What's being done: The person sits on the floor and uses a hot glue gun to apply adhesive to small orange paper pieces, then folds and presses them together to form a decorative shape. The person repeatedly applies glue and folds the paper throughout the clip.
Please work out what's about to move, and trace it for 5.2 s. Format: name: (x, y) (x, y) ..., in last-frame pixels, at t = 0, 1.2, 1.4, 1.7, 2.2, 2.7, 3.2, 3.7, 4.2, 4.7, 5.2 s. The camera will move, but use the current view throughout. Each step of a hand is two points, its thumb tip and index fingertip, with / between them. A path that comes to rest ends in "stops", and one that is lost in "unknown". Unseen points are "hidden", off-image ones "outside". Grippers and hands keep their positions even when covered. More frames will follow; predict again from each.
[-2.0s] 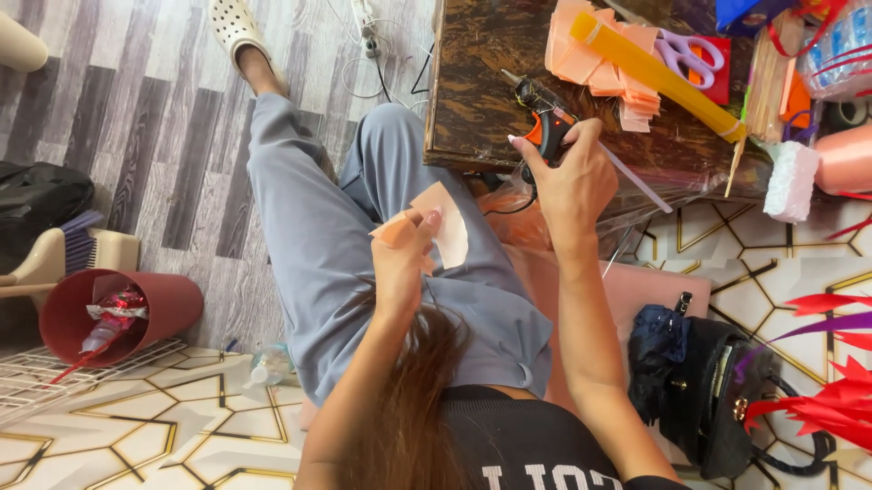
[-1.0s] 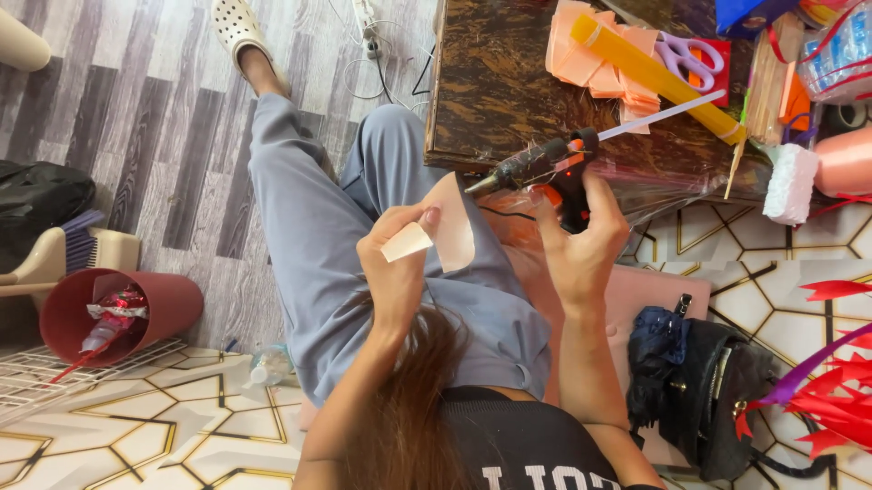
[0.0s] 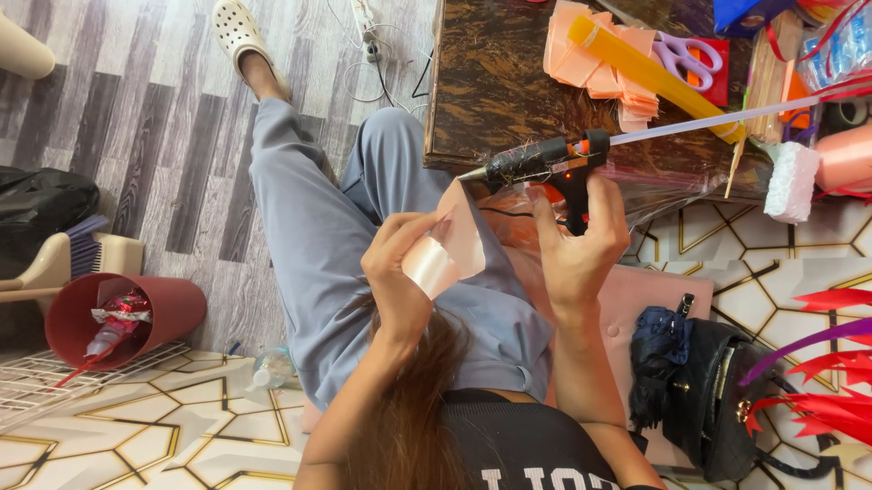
black and orange hot glue gun: (552, 162) (551, 208) (550, 208) (550, 210) (544, 207) (554, 131) (539, 117) stops
folded peach ribbon piece: (461, 229) (438, 208) (438, 208) (437, 207) (443, 209) (456, 216) (465, 222) (476, 230) (479, 241) (478, 251) (472, 257)
flat peach ribbon strip: (429, 267) (404, 245) (402, 245) (403, 244) (382, 235) (388, 225) (401, 232) (418, 238) stops
left hand: (451, 225)/(447, 214) (420, 201)/(419, 189) (420, 198)/(418, 188) (422, 198)/(420, 189) (425, 194)/(428, 194) (442, 199)/(447, 200) (453, 204)/(453, 200) (459, 209)/(462, 209) (461, 215)/(467, 220) (466, 205)/(468, 232) (479, 204)/(479, 232)
right hand: (531, 184)/(569, 173) (538, 227)/(567, 216) (541, 229)/(568, 217) (542, 230)/(569, 215) (529, 229)/(562, 210) (539, 173)/(573, 143) (542, 154)/(567, 136) (487, 208)/(492, 182) (487, 218)/(484, 216) (485, 227)/(477, 226) (483, 237)/(469, 236)

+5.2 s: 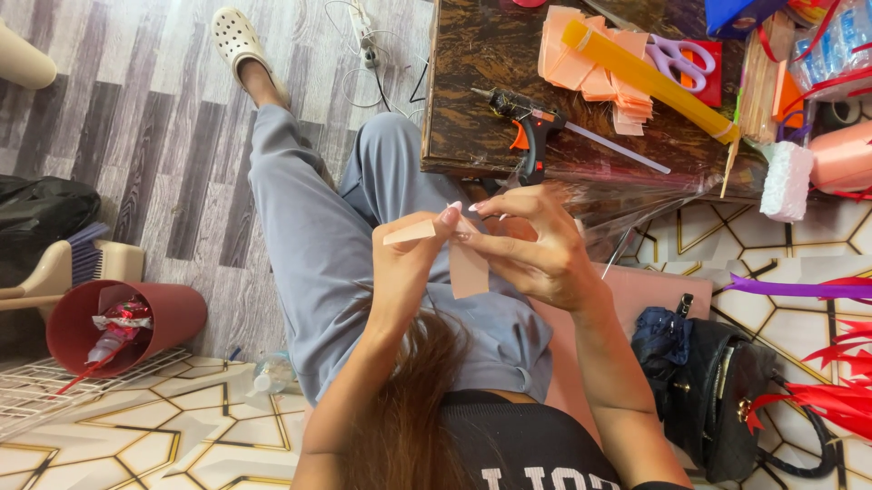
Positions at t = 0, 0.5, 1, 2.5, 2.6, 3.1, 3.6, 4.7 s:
folded peach ribbon piece: (467, 256) (467, 260) (466, 249) (483, 219) (483, 219) (482, 210) (500, 206) (512, 212)
flat peach ribbon strip: (410, 233) (412, 232) (413, 234) (425, 254) (421, 251) (422, 253) (442, 266) (439, 278)
left hand: (473, 203)/(474, 231) (471, 209)/(473, 234) (454, 204)/(460, 225) (482, 242)/(479, 240) (479, 237)/(477, 239) (479, 239)/(476, 237) (486, 250)/(486, 235) (491, 254)/(490, 244)
right hand: (478, 237)/(464, 236) (475, 245)/(464, 242) (488, 246)/(493, 203) (503, 225)/(527, 194) (507, 227)/(526, 199) (490, 248)/(493, 234) (490, 239)/(496, 228) (487, 235)/(543, 203)

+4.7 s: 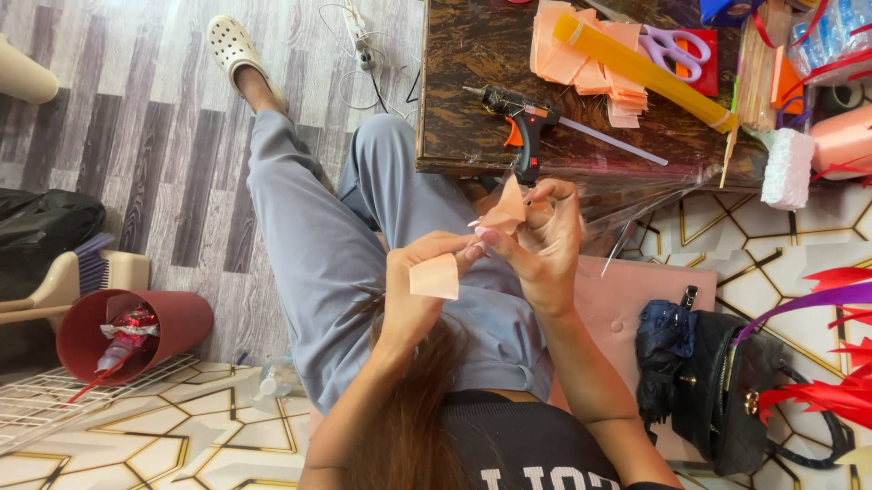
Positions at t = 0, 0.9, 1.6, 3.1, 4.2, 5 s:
black and orange hot glue gun: (520, 112) (520, 112) (520, 112) (572, 149) (567, 147) (572, 176)
folded peach ribbon piece: (505, 210) (497, 212) (490, 219) (510, 224) (488, 193) (455, 194)
flat peach ribbon strip: (435, 278) (437, 260) (424, 255) (474, 252) (422, 213) (409, 228)
left hand: (485, 251)/(484, 242) (483, 243)/(477, 238) (471, 234)/(467, 233) (492, 242)/(493, 235) (471, 192)/(471, 200) (437, 191)/(443, 197)
right hand: (481, 233)/(535, 199) (495, 217)/(518, 175) (497, 202)/(516, 173) (552, 196)/(556, 162) (519, 180)/(546, 155) (549, 191)/(575, 199)

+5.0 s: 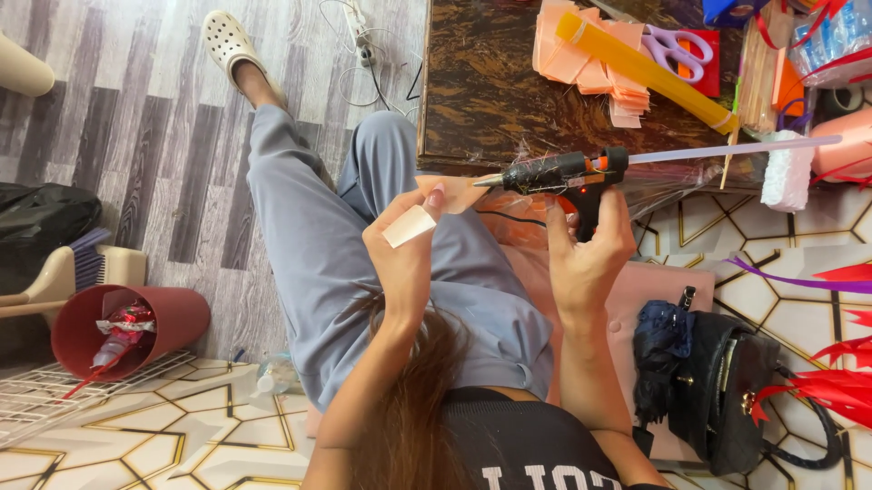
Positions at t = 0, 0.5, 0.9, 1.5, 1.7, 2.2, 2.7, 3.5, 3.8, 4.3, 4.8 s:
black and orange hot glue gun: (572, 176) (567, 177) (581, 176) (553, 180) (551, 181) (546, 181) (576, 156) (537, 112) stops
folded peach ribbon piece: (455, 193) (455, 196) (456, 196) (462, 202) (462, 202) (459, 200) (465, 199) (469, 206) (475, 206) (481, 209) (472, 200)
flat peach ribbon strip: (409, 227) (410, 234) (411, 235) (424, 241) (425, 241) (429, 244) (427, 244) (401, 218) (407, 218) (412, 218) (442, 242)
left hand: (438, 190)/(444, 196) (443, 194)/(447, 198) (440, 196)/(447, 198) (448, 198)/(453, 193) (449, 198)/(454, 193) (449, 200)/(451, 191) (446, 202)/(449, 194) (446, 201)/(454, 194) (451, 199)/(457, 190) (450, 204)/(464, 215) (485, 227)/(479, 248)
right hand: (550, 190)/(575, 199) (545, 192)/(575, 204) (554, 189)/(589, 201) (533, 193)/(558, 207) (533, 195)/(558, 208) (528, 196)/(557, 206) (545, 172)/(587, 170) (531, 152)/(564, 134) (513, 224)/(536, 188) (510, 227)/(519, 228) (498, 233)/(504, 225)

